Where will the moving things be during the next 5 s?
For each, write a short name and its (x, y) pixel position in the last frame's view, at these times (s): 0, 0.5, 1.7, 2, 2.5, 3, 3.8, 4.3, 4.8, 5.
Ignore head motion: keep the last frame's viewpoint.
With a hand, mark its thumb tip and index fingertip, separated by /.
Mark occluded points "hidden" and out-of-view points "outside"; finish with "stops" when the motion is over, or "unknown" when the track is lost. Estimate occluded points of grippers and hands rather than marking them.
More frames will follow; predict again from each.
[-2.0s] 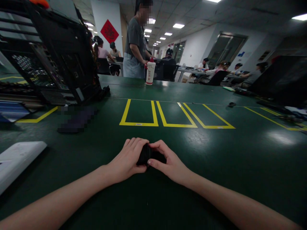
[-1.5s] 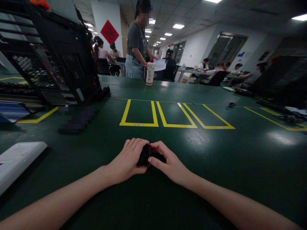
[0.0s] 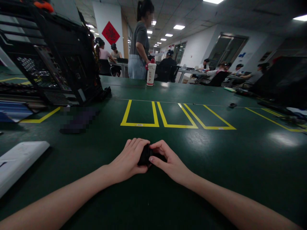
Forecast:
right hand: (150, 159)/(149, 150) (151, 160)/(150, 151) (150, 160)/(149, 148) (150, 165)/(149, 150) (151, 164)/(149, 149) (151, 161)/(149, 147) (151, 165)/(150, 150) (151, 165)/(149, 150) (150, 162)/(149, 148) (151, 164)/(150, 150)

